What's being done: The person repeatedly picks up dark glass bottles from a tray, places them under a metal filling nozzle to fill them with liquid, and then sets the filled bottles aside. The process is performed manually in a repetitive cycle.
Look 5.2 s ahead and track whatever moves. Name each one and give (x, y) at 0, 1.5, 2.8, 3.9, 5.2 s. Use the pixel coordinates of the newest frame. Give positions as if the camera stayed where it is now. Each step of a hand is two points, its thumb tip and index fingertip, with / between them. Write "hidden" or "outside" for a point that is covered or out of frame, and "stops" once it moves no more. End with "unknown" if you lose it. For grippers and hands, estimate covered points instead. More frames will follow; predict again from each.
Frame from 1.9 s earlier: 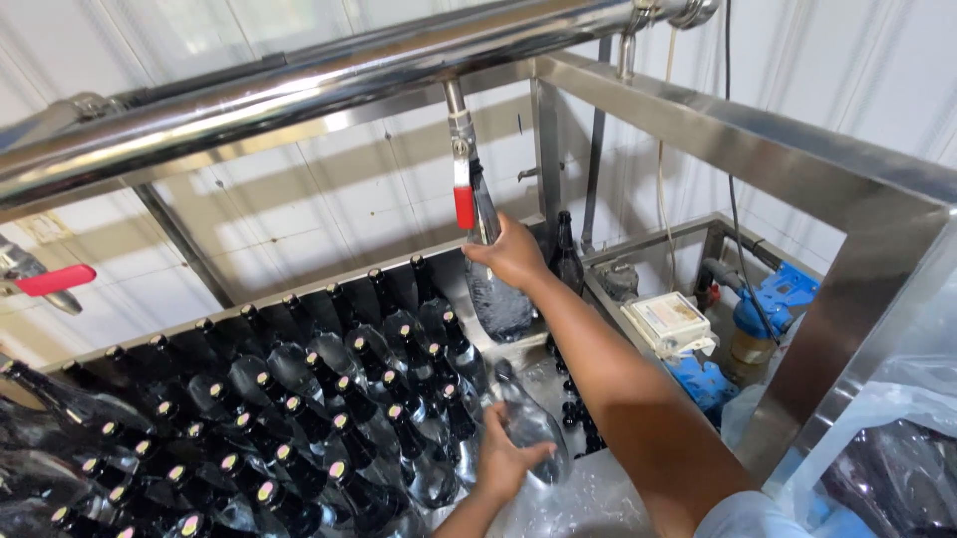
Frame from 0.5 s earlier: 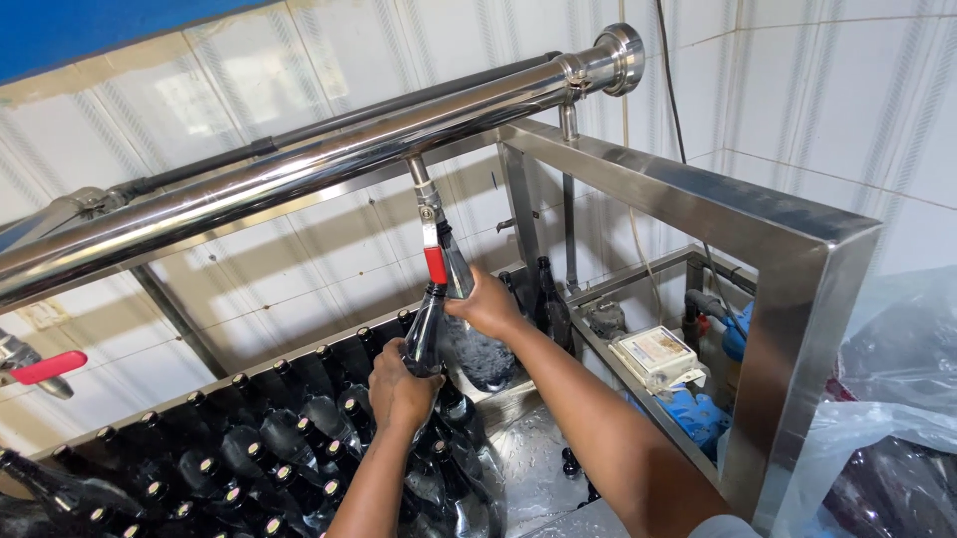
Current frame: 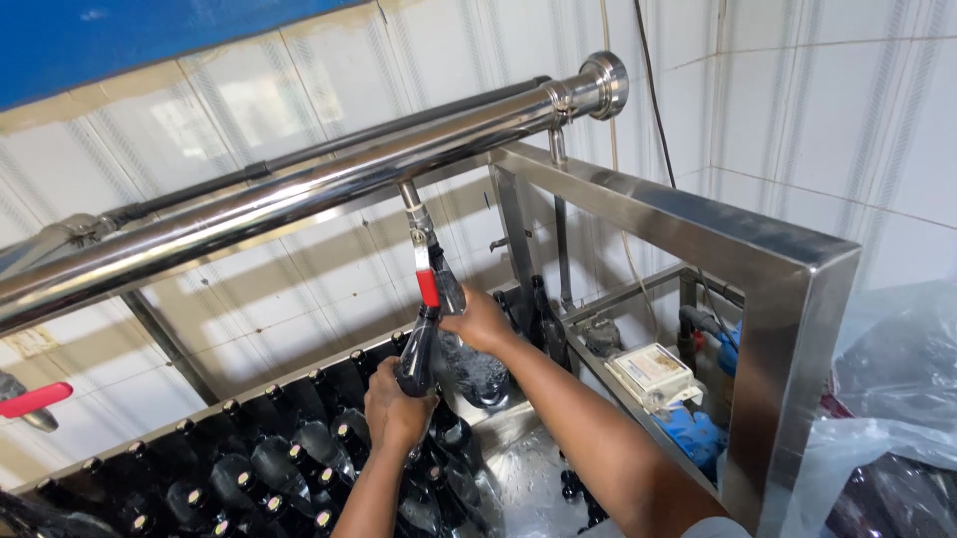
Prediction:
dark translucent bottle: (470, 344) (547, 336) (564, 348) stops
dark translucent bottle: (416, 366) (471, 323) (463, 348) (468, 357) (478, 345)
dark translucent bottle: hidden hidden outside outside (478, 435)
left hand: (433, 396)/(399, 361) (493, 324)/(452, 307) (471, 312)/(450, 309) (478, 325)/(458, 325) (461, 356)/(459, 344)
right hand: (433, 322)/(440, 304) (520, 331)/(544, 311) (930, 486)/(926, 485) outside (434, 330)/(453, 305)

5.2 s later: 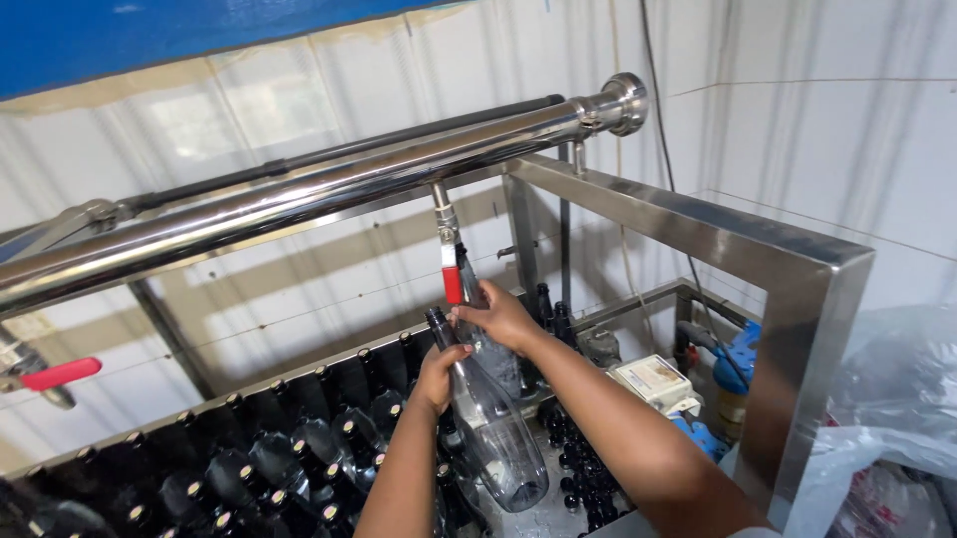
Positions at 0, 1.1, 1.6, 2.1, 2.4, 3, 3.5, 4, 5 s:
dark translucent bottle: (490, 332) (477, 343) (477, 339) (478, 333) (482, 337) (479, 345) (482, 341) (515, 342) (542, 351)
dark translucent bottle: (487, 418) (527, 506) (505, 463) (450, 404) (434, 377) (423, 361) (429, 354) (443, 349) (468, 335)
left hand: (474, 341)/(471, 331) (542, 507)/(503, 466) (534, 467)/(476, 440) (476, 401)/(427, 391) (461, 389)/(409, 365) (451, 377)/(403, 345) (451, 366)/(406, 334) (468, 363)/(427, 328) (487, 341)/(447, 311)
right hand: (451, 314)/(467, 294) (445, 311)/(456, 301) (442, 308)/(473, 276) (441, 307)/(479, 273) (447, 313)/(470, 304) (446, 313)/(468, 303) (443, 309)/(460, 297) (483, 324)/(504, 296) (514, 337)/(527, 323)

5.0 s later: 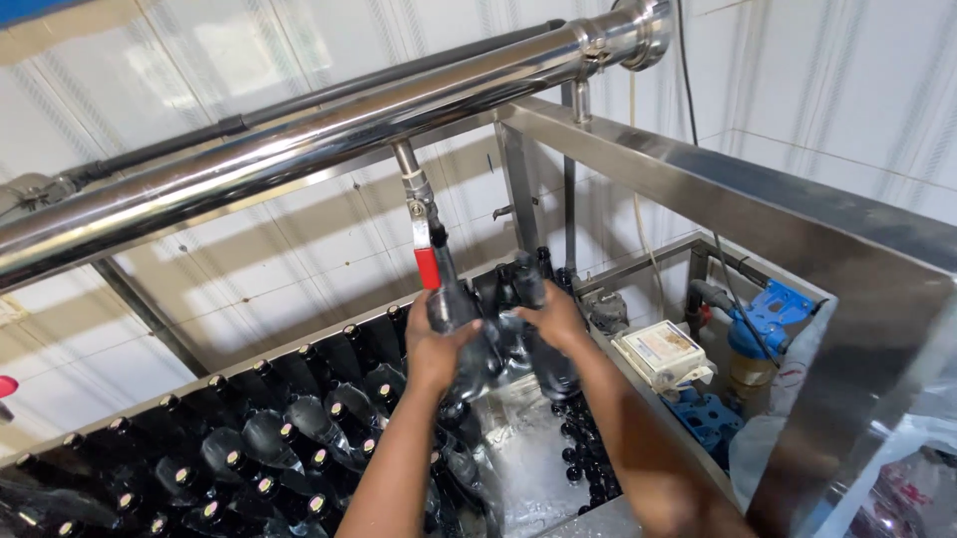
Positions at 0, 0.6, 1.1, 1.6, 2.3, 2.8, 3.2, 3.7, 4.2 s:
dark translucent bottle: (544, 329) (590, 340) (601, 357) stops
dark translucent bottle: (459, 317) (467, 317) (461, 326) (458, 328) (459, 335) (478, 343) (474, 336) (479, 326) (494, 317)
dark translucent bottle: hidden hidden hidden outside outside outside (490, 380) (469, 395) (486, 399)
left hand: (481, 323)/(435, 289) (497, 303)/(445, 286) (478, 302)/(436, 289) (470, 302)/(432, 290) (477, 310)/(429, 296) (488, 322)/(459, 293) (485, 351)/(460, 285) (488, 358)/(459, 285) (509, 361)/(453, 296)
right hand: (513, 314)/(528, 296) (568, 335)/(588, 321) (638, 450)/(669, 433) outside outside (652, 455)/(675, 408) (459, 301)/(488, 292) (451, 275)/(477, 279) (451, 296)/(449, 279)

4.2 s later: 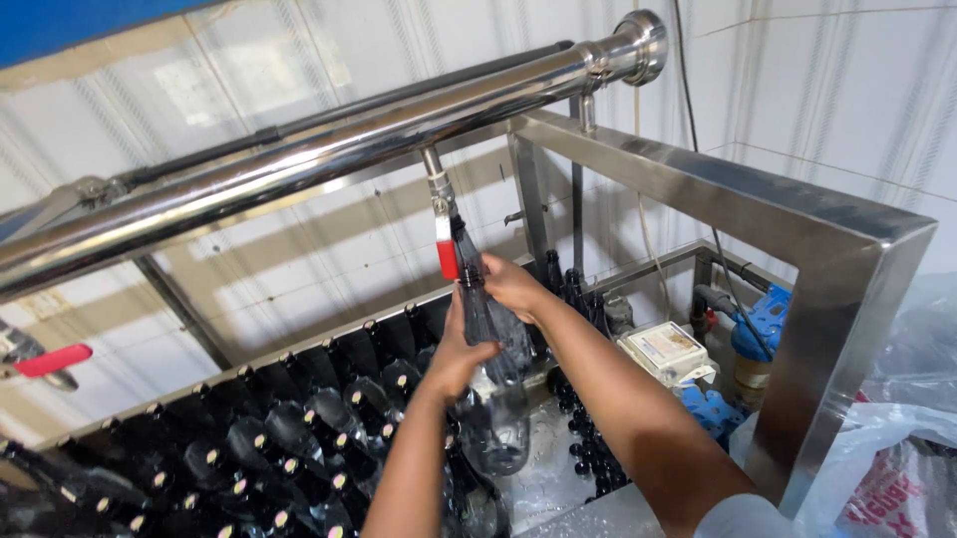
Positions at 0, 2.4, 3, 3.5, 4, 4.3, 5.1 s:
dark translucent bottle: (496, 306) (484, 320) (485, 319) (496, 321) (516, 316) (500, 312) (615, 366)
dark translucent bottle: (489, 381) hidden (430, 365) (424, 340) (434, 326) (420, 325) (477, 312)
right hand: (458, 286)/(456, 271) (449, 297)/(468, 271) (444, 291)/(449, 278) (465, 302)/(477, 280) (479, 299)/(496, 271) (464, 299)/(479, 274) (589, 361)/(601, 354)

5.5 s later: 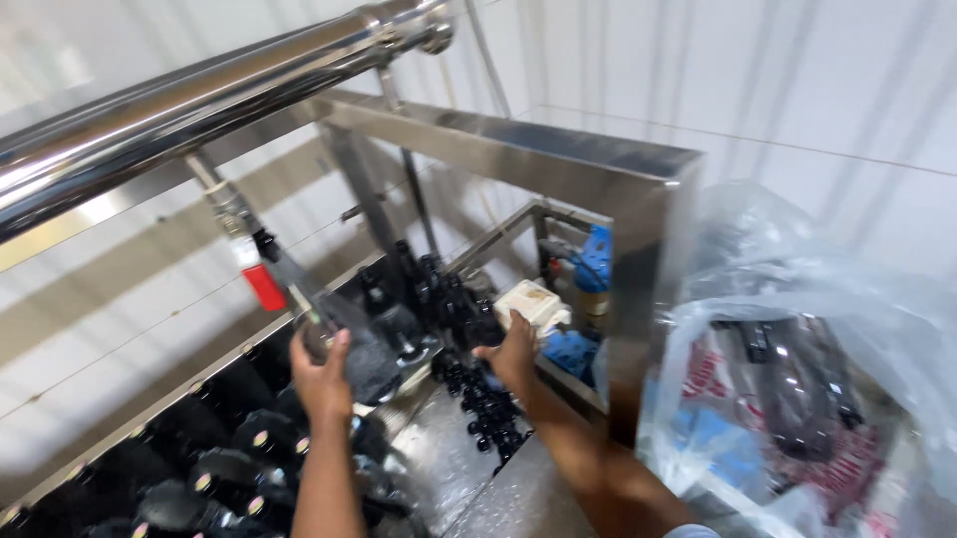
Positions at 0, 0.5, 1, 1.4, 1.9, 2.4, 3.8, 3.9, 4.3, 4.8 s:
dark translucent bottle: (332, 329) (343, 344) (343, 342) (343, 340) (338, 335) (331, 346) (324, 354) stops
dark translucent bottle: (792, 396) (816, 387) (810, 407) (801, 510) (345, 420) (381, 437) (447, 494) (451, 495) (351, 494) (297, 461)
left hand: (350, 326)/(309, 320) (331, 329)/(301, 322) unknown
right hand: (471, 350)/(505, 314) (775, 394)/(796, 388) (795, 403)/(842, 392) outside/(807, 483) (389, 501)/(387, 391) (273, 337)/(297, 286) (259, 340)/(302, 278) (258, 339)/(301, 278) (256, 339)/(300, 276) (254, 341)/(293, 282)

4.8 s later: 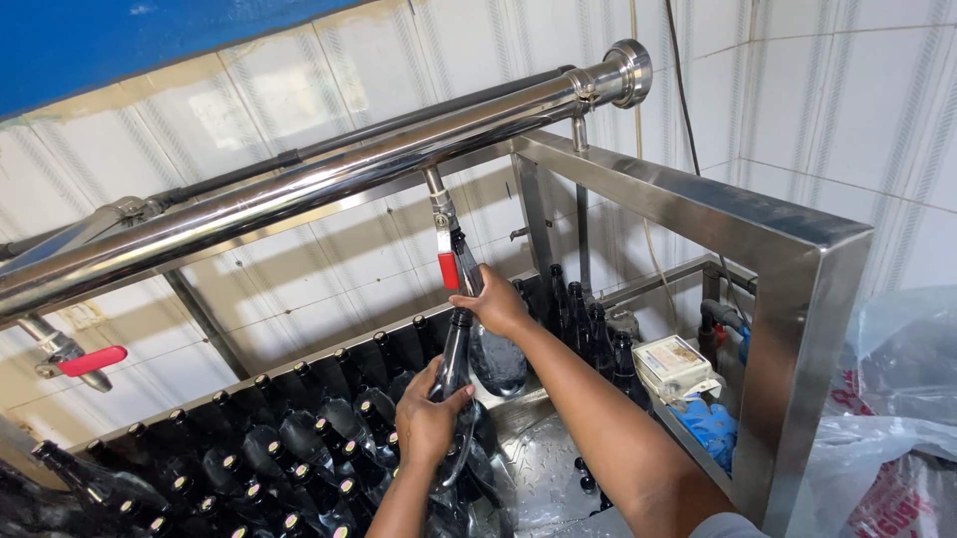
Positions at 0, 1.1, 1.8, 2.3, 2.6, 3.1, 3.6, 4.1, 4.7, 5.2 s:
dark translucent bottle: (489, 329) (485, 324) (498, 321) (527, 319) (506, 318) (562, 393) (654, 442) (648, 435) (647, 448) (647, 448)
dark translucent bottle: (452, 392) (428, 351) (429, 326) (451, 326) (434, 321) (477, 321) (478, 322) (473, 329) stops
left hand: (469, 390)/(448, 355) (445, 357)/(425, 332) (447, 338)/(422, 312) (468, 319)/(440, 297) (456, 328)/(427, 305) (488, 303)/(461, 287) (503, 312)/(462, 287) (492, 312)/(456, 288) (485, 308)/(453, 294) (482, 306)/(452, 300)
right hand: (445, 297)/(479, 264) (448, 294)/(482, 259) (456, 302)/(468, 280) (495, 308)/(517, 278) (473, 306)/(489, 277) (537, 367)/(557, 346) (623, 412)/(654, 408) (621, 442)/(677, 415) outside outside

